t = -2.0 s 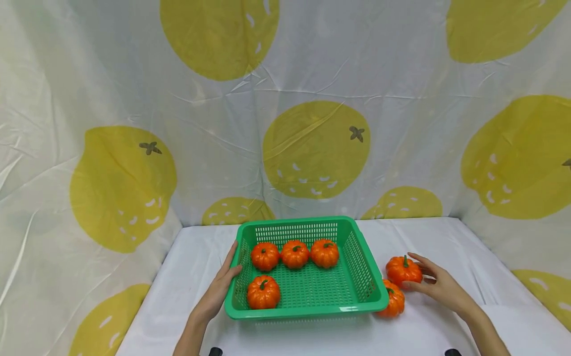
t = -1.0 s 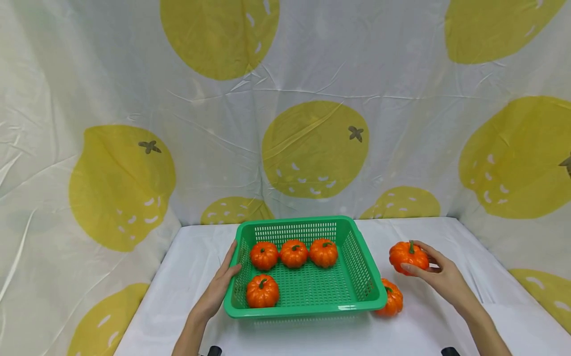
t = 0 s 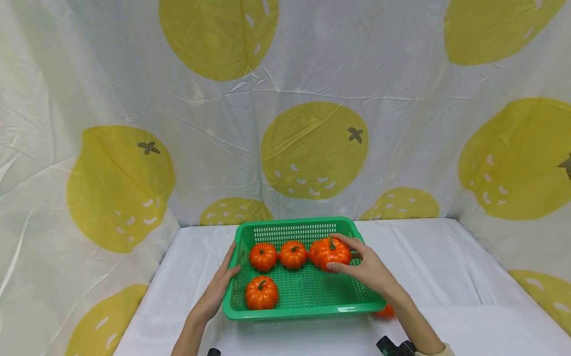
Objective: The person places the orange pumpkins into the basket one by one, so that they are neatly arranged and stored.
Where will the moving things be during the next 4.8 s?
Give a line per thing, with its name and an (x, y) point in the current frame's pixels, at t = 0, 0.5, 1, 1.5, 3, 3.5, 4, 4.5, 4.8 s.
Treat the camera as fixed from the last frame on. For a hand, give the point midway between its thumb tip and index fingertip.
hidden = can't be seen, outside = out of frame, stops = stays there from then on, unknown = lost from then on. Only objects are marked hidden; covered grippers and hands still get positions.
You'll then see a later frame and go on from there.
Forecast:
small orange pumpkin: (332, 254) (313, 276) (307, 286) (310, 287) (295, 290) stops
right hand: (337, 251) (315, 274) (308, 287) (313, 287) (304, 288) (319, 268) (390, 270) (396, 287) (398, 294)

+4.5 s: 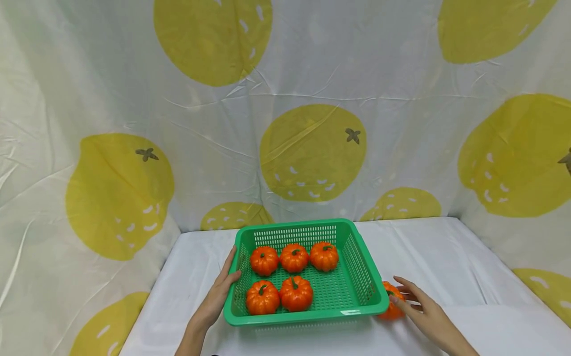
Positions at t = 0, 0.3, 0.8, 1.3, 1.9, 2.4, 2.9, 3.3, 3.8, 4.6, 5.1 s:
small orange pumpkin: (391, 302) (391, 302) (391, 302) (396, 301) (419, 305) (412, 294) (393, 258) (360, 257) (337, 260) (331, 281) (330, 285)
right hand: (398, 288) (400, 295) (400, 298) (405, 299) (431, 303) (424, 290) (403, 255) (370, 252) (346, 256) (337, 277) (337, 280)

